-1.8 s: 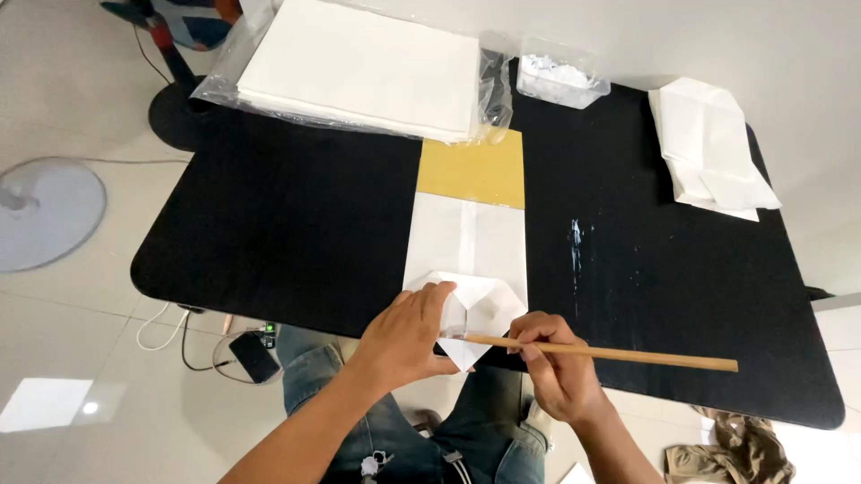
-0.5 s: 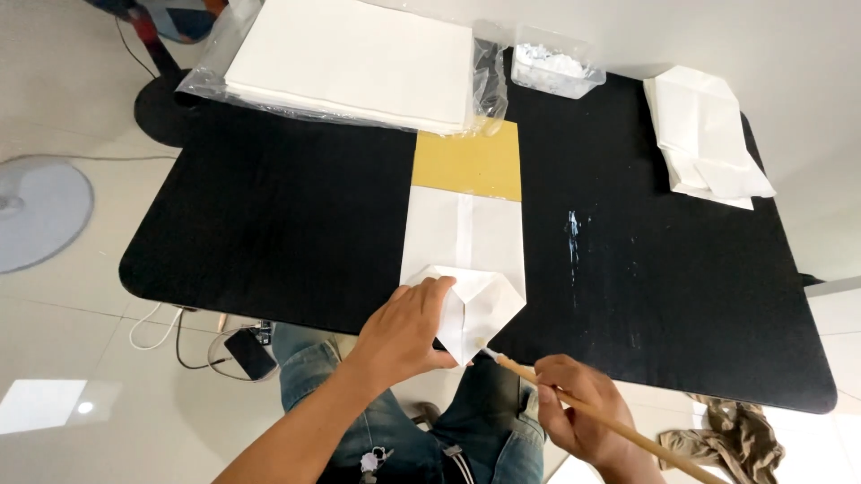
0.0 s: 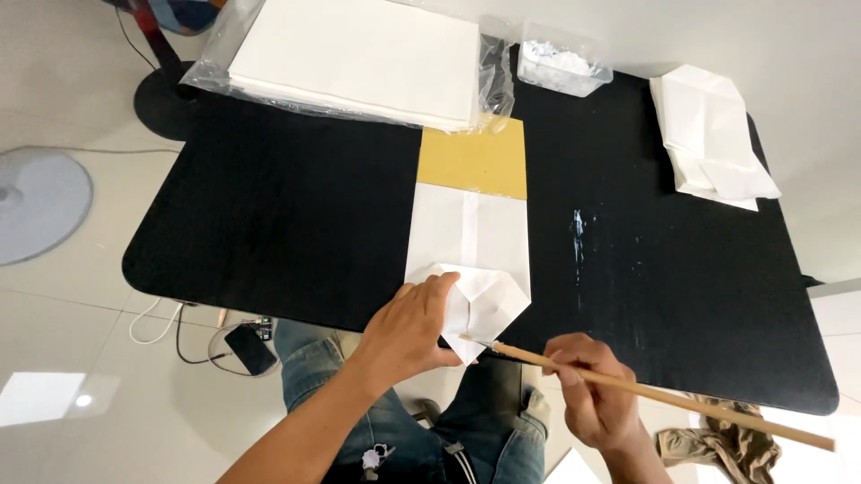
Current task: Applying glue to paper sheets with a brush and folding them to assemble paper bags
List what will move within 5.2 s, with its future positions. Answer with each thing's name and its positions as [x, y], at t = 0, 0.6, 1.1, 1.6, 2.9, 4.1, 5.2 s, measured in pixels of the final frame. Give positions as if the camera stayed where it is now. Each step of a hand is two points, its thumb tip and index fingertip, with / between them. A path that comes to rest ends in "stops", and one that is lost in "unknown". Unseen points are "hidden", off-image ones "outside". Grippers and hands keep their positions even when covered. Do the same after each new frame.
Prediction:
long wooden glue brush: [652, 393] [646, 396] [613, 362] [633, 384] [627, 425] [596, 419] [621, 427]
right hand: [567, 366]/[558, 363] [567, 379]/[554, 375] [540, 348]/[530, 345] [561, 369]/[551, 368] [563, 394]/[552, 383] [549, 387]/[547, 375] [537, 394]/[532, 389]

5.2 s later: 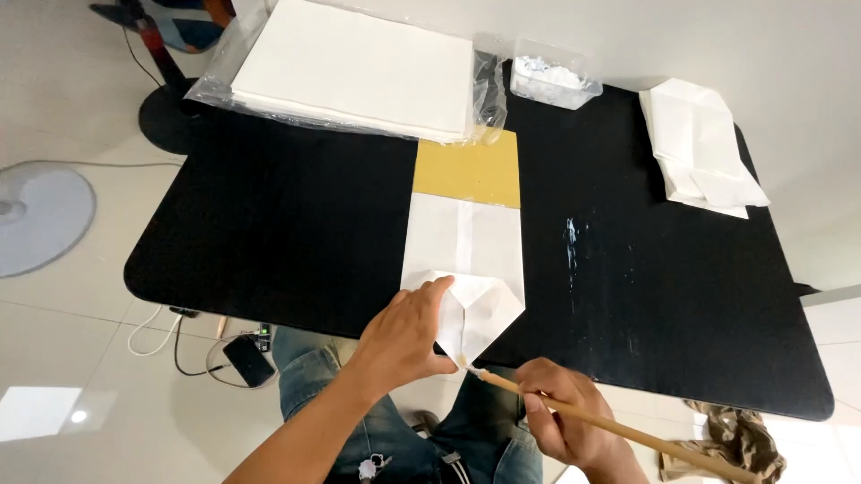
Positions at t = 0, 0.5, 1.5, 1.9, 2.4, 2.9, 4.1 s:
long wooden glue brush: [612, 426] [637, 362] [619, 352] [610, 354] [623, 358] [670, 351] [608, 80]
left hand: [454, 368]/[449, 280] [455, 370]/[448, 280] [455, 370]/[448, 281] [455, 371]/[448, 280] [457, 369]/[448, 281] [464, 371]/[447, 279] [465, 307]/[452, 264]
right hand: [529, 395]/[525, 391] [570, 343]/[557, 347] [562, 336]/[551, 348] [555, 338]/[542, 351] [573, 342]/[554, 362] [621, 339]/[605, 350] [591, 65]/[594, 84]

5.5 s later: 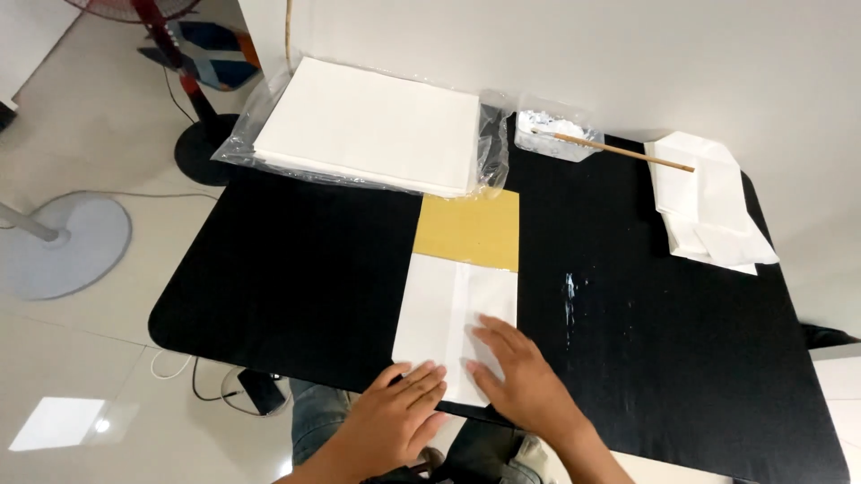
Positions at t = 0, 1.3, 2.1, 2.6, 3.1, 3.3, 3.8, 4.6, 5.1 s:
folded white paper bag: [455, 329] [442, 361] [435, 389] [417, 405] [365, 400] [368, 403] [388, 406] [394, 426] [358, 465]
yellow cardboard folding template: [467, 239] [458, 273] [450, 300] [437, 313] [424, 333] [425, 334] [433, 329] stops
left hand: [446, 418]/[447, 386] [457, 401]/[426, 328] [418, 348]/[423, 308] [397, 365]/[401, 320] [365, 397]/[365, 436] [368, 391]/[356, 431] [391, 399]/[378, 423] [383, 438]/[367, 460] outside
right hand: [471, 368]/[475, 330] [503, 270]/[514, 273] [467, 381]/[458, 363] [450, 401]/[442, 383] [428, 423]/[428, 391] [436, 364]/[436, 363] [464, 220]/[460, 256] [449, 224]/[450, 257] [436, 223]/[440, 261]

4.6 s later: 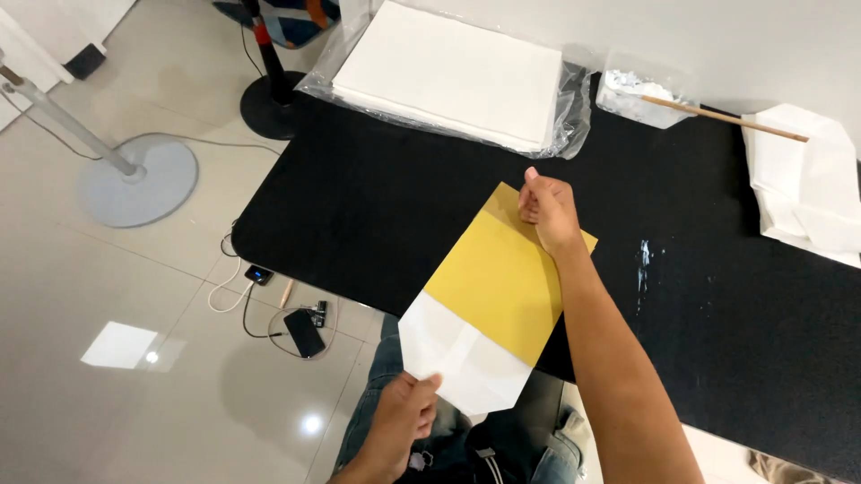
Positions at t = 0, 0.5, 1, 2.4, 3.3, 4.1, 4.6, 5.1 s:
folded white paper bag: [460, 358] [419, 384] [429, 379] [822, 164] [830, 155] stops
yellow cardboard folding template: [504, 274] [506, 272] [537, 264] [544, 251] [553, 261] [541, 269] [543, 246] [547, 236]
left hand: [440, 374]/[423, 392] [360, 413]/[367, 423] [363, 365]/[352, 365] [480, 290]/[471, 258] [499, 279]/[470, 245] [508, 286]/[501, 238] [518, 261]/[507, 214] [506, 176]/[504, 155]
right hand: [529, 170]/[525, 207] [517, 167]/[514, 209] [582, 315]/[495, 291] [843, 170]/[841, 197] [571, 315]/[591, 301] [532, 299]/[562, 264] [542, 312]/[585, 273] [504, 338]/[564, 295]

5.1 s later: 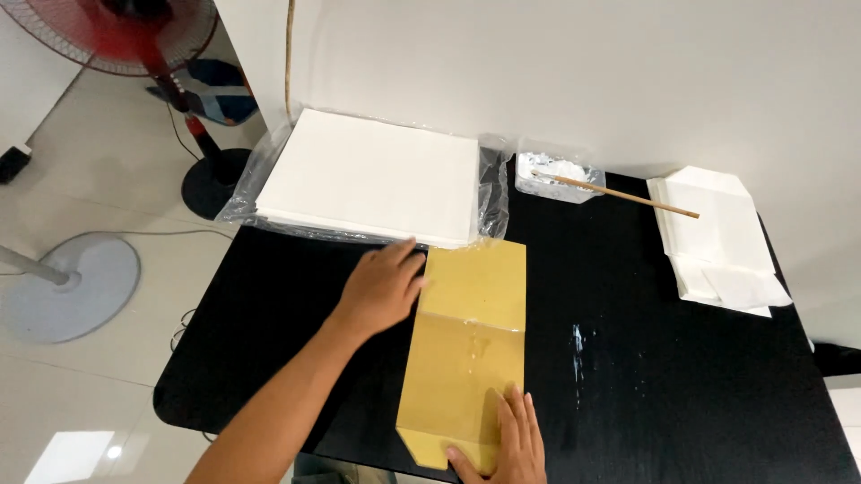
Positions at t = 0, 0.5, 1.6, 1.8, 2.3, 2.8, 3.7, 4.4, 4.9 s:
yellow cardboard folding template: [470, 350] [470, 343] [464, 347] [467, 352] [480, 352] [494, 346] [462, 351] [464, 369] [447, 359]
white paper sheet: [373, 172] [373, 172] [366, 184] [351, 274] [308, 369] [352, 399] [422, 406] [445, 414] [435, 419]
left hand: [427, 283]/[425, 257] [425, 225]/[405, 234] [382, 253]/[362, 254] [353, 349]/[330, 355] [309, 400]/[309, 361] [392, 430]/[390, 389] [379, 401]/[375, 361] [378, 420]/[392, 364] [363, 388]/[372, 349]
right hand: [447, 450]/[499, 397] [455, 430]/[499, 393] [455, 468]/[468, 426] [455, 475]/[466, 431] [511, 438]/[510, 426] [542, 403]/[541, 394] [472, 449]/[472, 444] [469, 463]/[466, 454] [454, 453]/[453, 449]

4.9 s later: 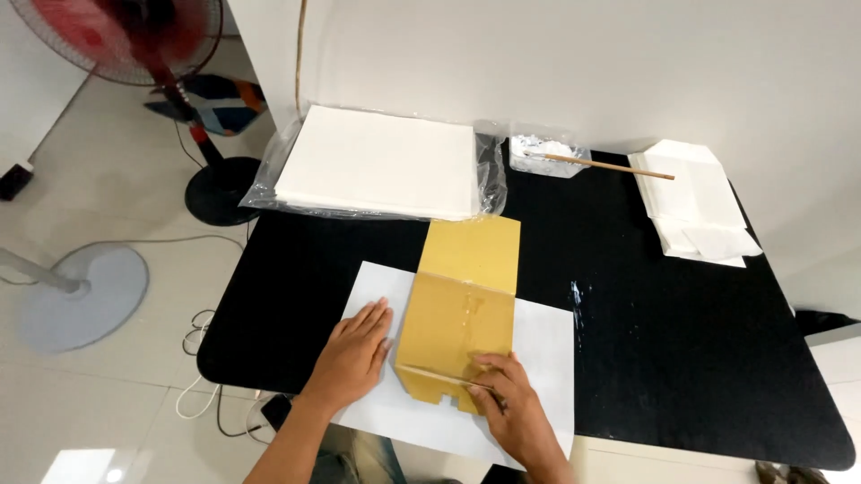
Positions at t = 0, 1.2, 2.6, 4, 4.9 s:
yellow cardboard folding template: [461, 309] [454, 301] [454, 300] [453, 300] [473, 295]
left hand: [387, 342]/[392, 309] [401, 348]/[387, 305] [401, 355]/[387, 305] [376, 306]/[374, 316] [445, 321]/[425, 283]
right hand: [474, 389]/[473, 387] [471, 377]/[464, 373] [455, 389]/[497, 323] [451, 389]/[489, 321] [467, 390]/[469, 366]

